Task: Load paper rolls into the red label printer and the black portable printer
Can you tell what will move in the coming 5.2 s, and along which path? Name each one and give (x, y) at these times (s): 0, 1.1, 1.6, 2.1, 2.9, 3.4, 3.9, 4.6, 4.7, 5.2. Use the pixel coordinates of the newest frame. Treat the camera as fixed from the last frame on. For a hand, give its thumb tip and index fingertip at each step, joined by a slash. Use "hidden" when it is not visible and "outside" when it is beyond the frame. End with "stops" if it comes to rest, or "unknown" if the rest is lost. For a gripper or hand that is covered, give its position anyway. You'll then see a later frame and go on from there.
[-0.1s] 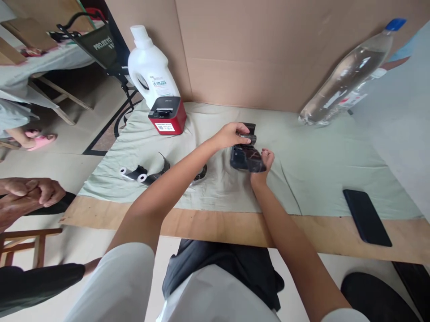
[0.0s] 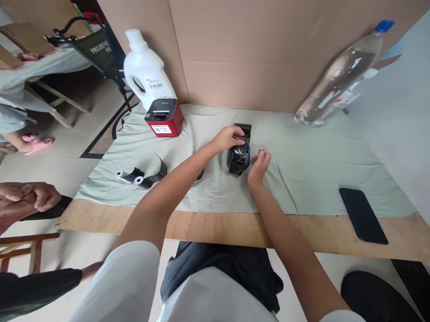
black portable printer: (239, 154) (241, 149) (240, 151) (239, 154) (240, 155) (239, 153) (240, 155) (316, 145) (322, 144) (324, 137)
left hand: (242, 143)/(244, 137) (238, 152)/(234, 150) (238, 166)/(235, 174) (236, 171)/(233, 177) (237, 170)/(232, 176) (233, 162)/(233, 170) (231, 168)/(237, 150) (304, 154)/(315, 147) (310, 153)/(320, 146) (317, 146)/(324, 139)

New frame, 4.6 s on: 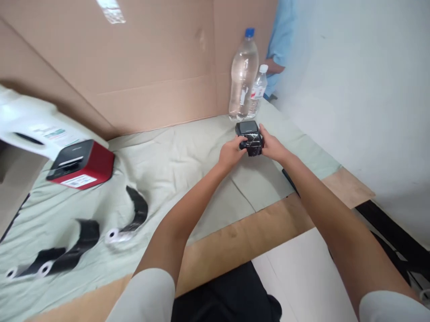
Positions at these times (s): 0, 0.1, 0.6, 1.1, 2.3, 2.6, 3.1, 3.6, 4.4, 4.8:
black portable printer: (249, 138) (254, 135) (256, 128) stops
red label printer: (82, 165) (82, 165) (82, 165) (82, 165) (111, 144) (168, 169) (177, 177) stops
left hand: (243, 150)/(248, 140) (249, 147)/(254, 138) (254, 137)/(257, 129) (215, 122)/(214, 108) (81, 159)/(86, 144) (148, 193)/(142, 169) (162, 197)/(156, 177) (161, 198)/(155, 178) (163, 199)/(162, 190) (164, 197)/(163, 192)
right hand: (252, 151)/(256, 125) (258, 148)/(259, 124) (259, 140)/(256, 121) (260, 133)/(258, 122) unknown

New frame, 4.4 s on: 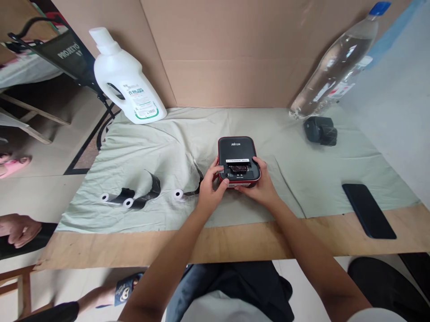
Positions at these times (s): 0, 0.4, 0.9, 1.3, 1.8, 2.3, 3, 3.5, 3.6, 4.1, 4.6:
red label printer: (238, 162) (238, 160) (237, 162) (233, 161) (233, 160) (227, 150) (229, 157) (224, 159) (223, 159) (233, 159) (234, 157)
paper roll with long black strip: (138, 202) (138, 202) (138, 202) (138, 202) (138, 202) (138, 202) (134, 201) (221, 155) (237, 156) (242, 157) (240, 160)
thin black paper roll: hidden hidden hidden hidden (236, 153) (163, 155) (166, 162) stops
left hand: (227, 178)/(224, 170) (227, 177)/(223, 171) (227, 177)/(224, 164) (227, 177)/(225, 164) (228, 176)/(226, 164) (230, 177)/(228, 165) (233, 176)/(229, 162) unknown
right hand: (235, 188)/(252, 157) (236, 187)/(251, 157) (264, 165)/(256, 143) (245, 151)/(238, 150) (237, 161)/(229, 158) (164, 157)/(158, 154) (134, 203)/(126, 212) (216, 163)/(226, 158) (237, 161)/(242, 155) (241, 154)/(234, 151) (247, 153)/(245, 154)

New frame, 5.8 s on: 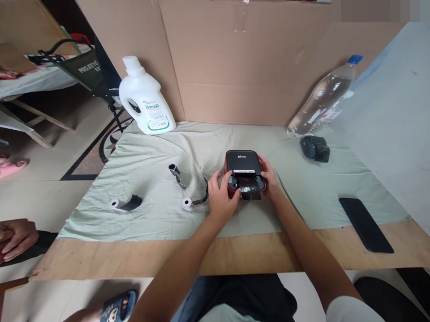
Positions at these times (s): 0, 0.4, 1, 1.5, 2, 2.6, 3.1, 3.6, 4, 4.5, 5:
black portable printer: (314, 148) (314, 148) (314, 148) (314, 148) (314, 148) (314, 148) (313, 146) (284, 154) (239, 173) (241, 175) (242, 177)
red label printer: (244, 174) (243, 173) (243, 161) (164, 132) (163, 137) stops
left hand: (237, 187)/(230, 172) (237, 187)/(231, 173) (233, 172)/(229, 155) (151, 135)/(154, 131) (149, 140)/(153, 135) (245, 151)/(249, 149) (300, 179)/(299, 178) (280, 156)/(276, 147) (229, 179)/(232, 168) (227, 181)/(231, 169) (225, 184)/(230, 172)
right hand: (258, 170)/(255, 156) (258, 171)/(255, 159) (246, 185)/(249, 162) (165, 147)/(167, 123) (166, 149)/(166, 133) (293, 168)/(293, 170) (306, 153)/(332, 142) (278, 159)/(297, 148) (232, 183)/(248, 164) (231, 186)/(251, 167) (249, 175)/(248, 164)

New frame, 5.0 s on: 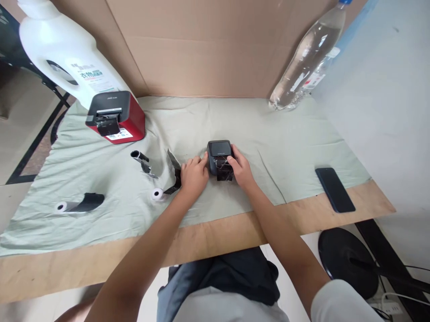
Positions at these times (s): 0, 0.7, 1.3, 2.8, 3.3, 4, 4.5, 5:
paper roll with black strip: hidden hidden (221, 149) (109, 173) (113, 176) stops
white paper roll with black tail: (160, 194) (160, 194) (160, 194) (160, 194) (160, 190) (223, 143) (221, 143) (220, 144)
left hand: (203, 167)/(208, 154) (212, 163)/(208, 153) (213, 163)/(209, 153) (215, 162)/(210, 151) unknown
right hand: (227, 155)/(227, 142) (235, 150)/(231, 144) (225, 144)/(221, 141) (104, 179)/(106, 167) (155, 198)/(153, 194) (221, 145)/(218, 144) stops

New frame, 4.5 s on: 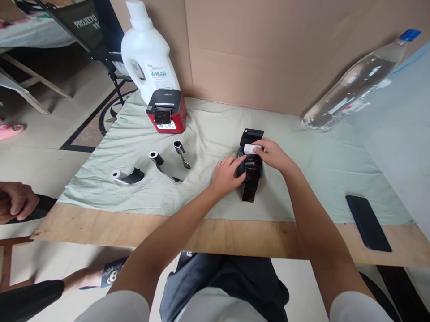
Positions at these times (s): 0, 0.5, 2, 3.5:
black portable printer: (250, 157) (250, 158) (249, 162) (257, 165)
left hand: (243, 172)/(245, 157) (244, 172)/(247, 161) (250, 176)/(255, 174) (246, 178)/(245, 152)
right hand: (255, 148)/(249, 148) (253, 150)/(248, 149) (258, 157)/(255, 156) (273, 159)/(262, 154)

